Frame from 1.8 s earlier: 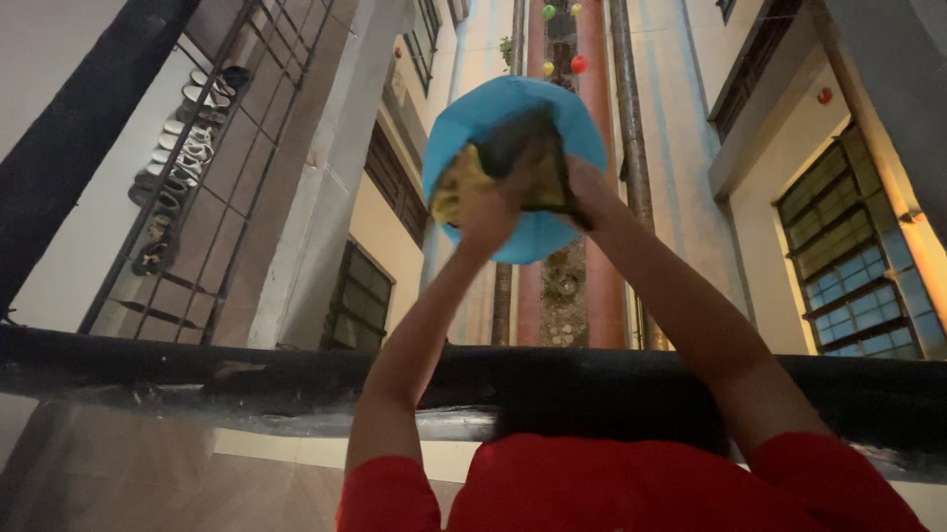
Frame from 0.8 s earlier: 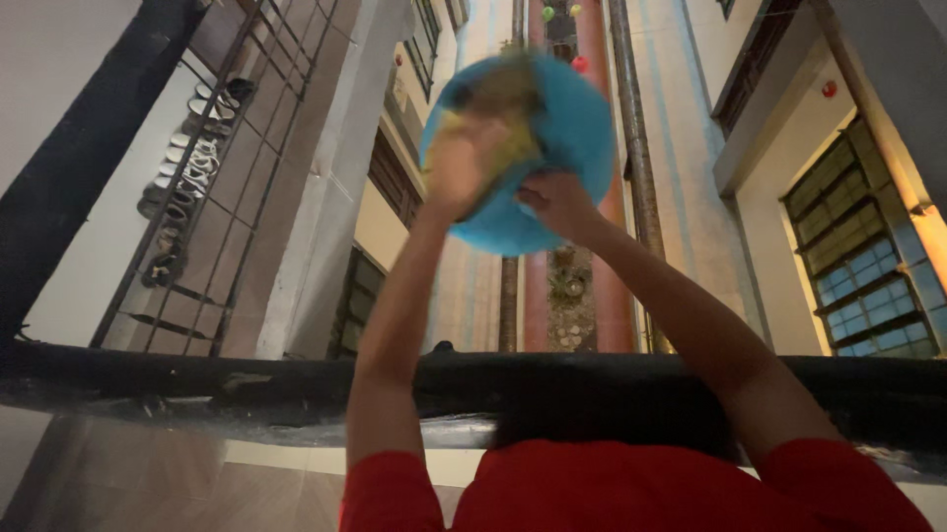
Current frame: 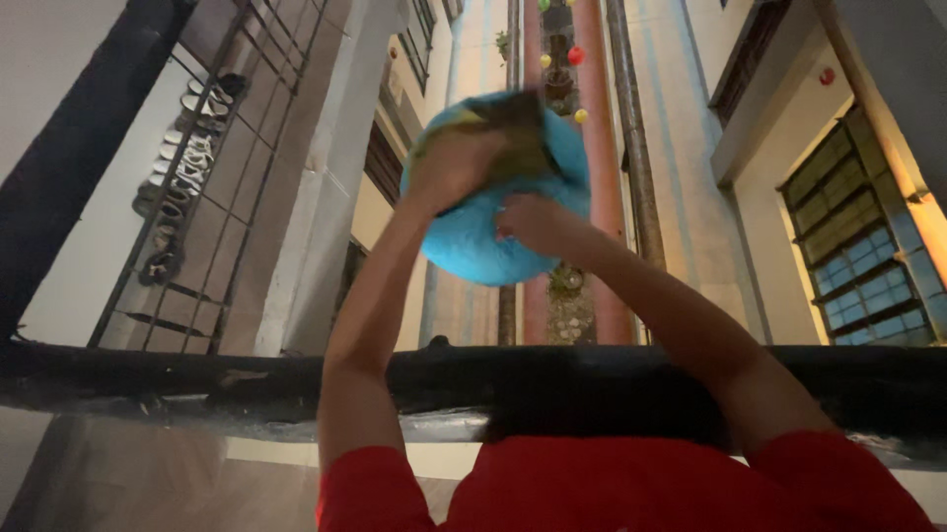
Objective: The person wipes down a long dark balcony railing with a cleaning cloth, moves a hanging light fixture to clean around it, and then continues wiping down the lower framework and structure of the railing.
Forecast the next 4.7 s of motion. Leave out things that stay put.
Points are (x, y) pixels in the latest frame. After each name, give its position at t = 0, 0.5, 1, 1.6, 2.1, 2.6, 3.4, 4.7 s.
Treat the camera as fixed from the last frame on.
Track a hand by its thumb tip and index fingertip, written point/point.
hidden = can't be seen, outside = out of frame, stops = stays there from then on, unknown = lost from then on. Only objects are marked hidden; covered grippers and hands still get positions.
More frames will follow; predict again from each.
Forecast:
yellow and grey cleaning cloth: (485, 136) (497, 150) (504, 165) (507, 197) (517, 226) (451, 127) (482, 83) (417, 262)
blue paper lantern: (496, 189) (507, 155) (495, 150) (521, 129) (497, 102) (504, 135) (511, 153) (542, 276)
left hand: (499, 160)/(510, 150) (506, 182)/(510, 168) (525, 187)/(515, 186) (504, 242)/(531, 237) (511, 244)/(515, 231) (465, 149)/(460, 144) (499, 122)/(505, 107) (439, 223)/(436, 212)
right hand: (506, 236)/(507, 235) (531, 167)/(529, 156) (547, 164)/(544, 137) (595, 112)/(583, 118) (607, 103)/(597, 103) (540, 142)/(529, 151) (508, 235)/(511, 227) (521, 261)/(522, 255)

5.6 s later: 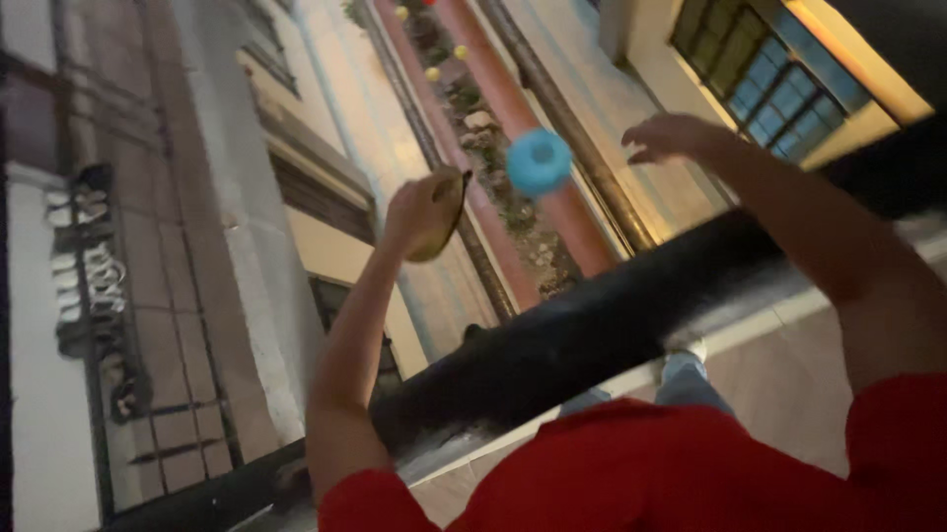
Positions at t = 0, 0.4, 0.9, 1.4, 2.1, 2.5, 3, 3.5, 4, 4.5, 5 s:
yellow and grey cleaning cloth: (438, 216) (658, 123) outside outside outside outside outside outside outside outside outside
left hand: (449, 191)/(449, 186) (666, 98)/(679, 57) outside outside outside outside outside outside outside outside outside
right hand: (629, 167)/(624, 146) (878, 144)/(882, 108) outside outside outside outside outside outside outside outside outside

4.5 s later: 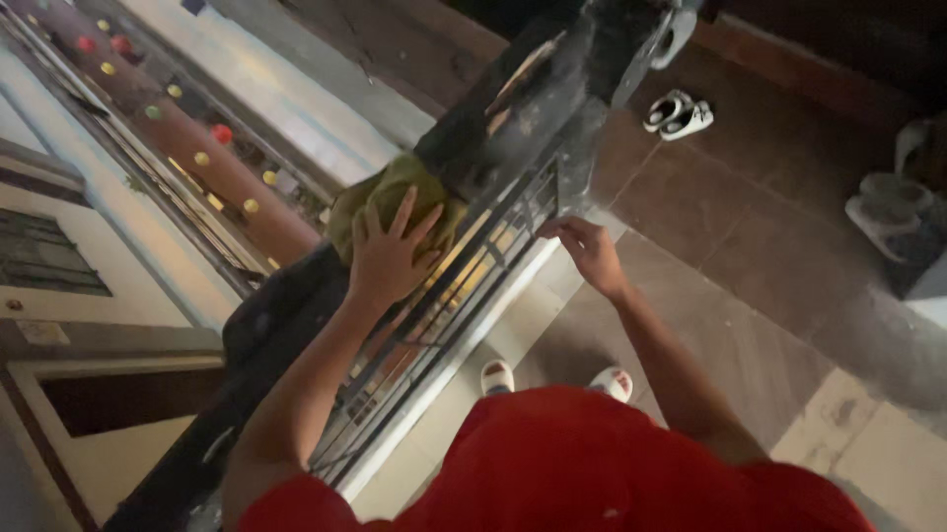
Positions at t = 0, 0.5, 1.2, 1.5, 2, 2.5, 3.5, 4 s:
yellow and grey cleaning cloth: (394, 211) (520, 74) (530, 162) outside (653, 30) outside outside outside
left hand: (440, 248)/(441, 203) (564, 78)/(550, 28) (537, 177)/(553, 147) (585, 37)/(585, 8) (672, 4)/outside (677, 11)/outside outside outside
right hand: (560, 236)/(548, 229) (629, 242)/(617, 236) (661, 224)/(649, 220) (695, 185)/(681, 180) (719, 4)/(706, 1) outside outside outside

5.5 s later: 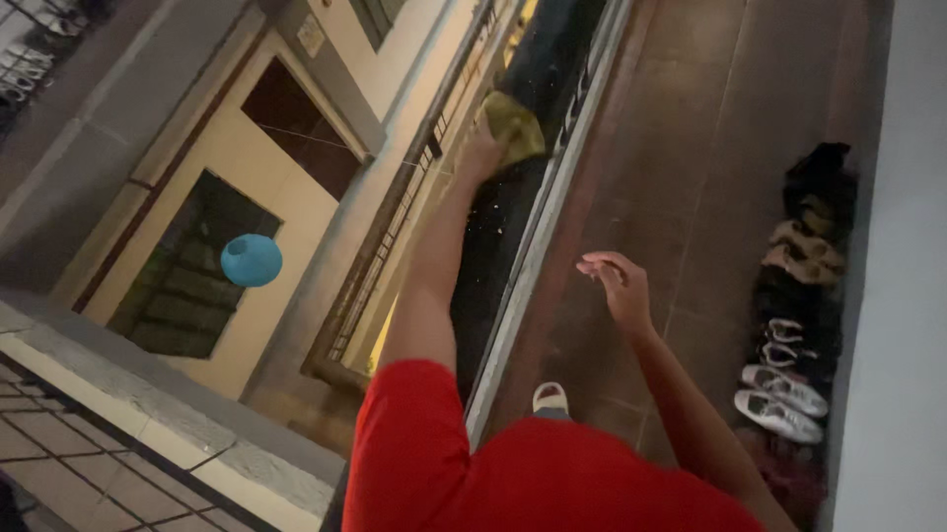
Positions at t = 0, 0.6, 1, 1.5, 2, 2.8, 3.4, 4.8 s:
yellow and grey cleaning cloth: (509, 130) (393, 310) (523, 93) (565, 38) (573, 28) outside outside outside
left hand: (519, 124)/(481, 103) (460, 261)/(436, 246) (535, 91)/(503, 79) (578, 81)/(600, 29) (602, 59)/(602, 13) outside outside outside
right hand: (597, 257)/(586, 254) (588, 160)/(575, 161) (642, 92)/(627, 95) (690, 39)/(678, 41) (691, 9)/(680, 11) outside outside outside

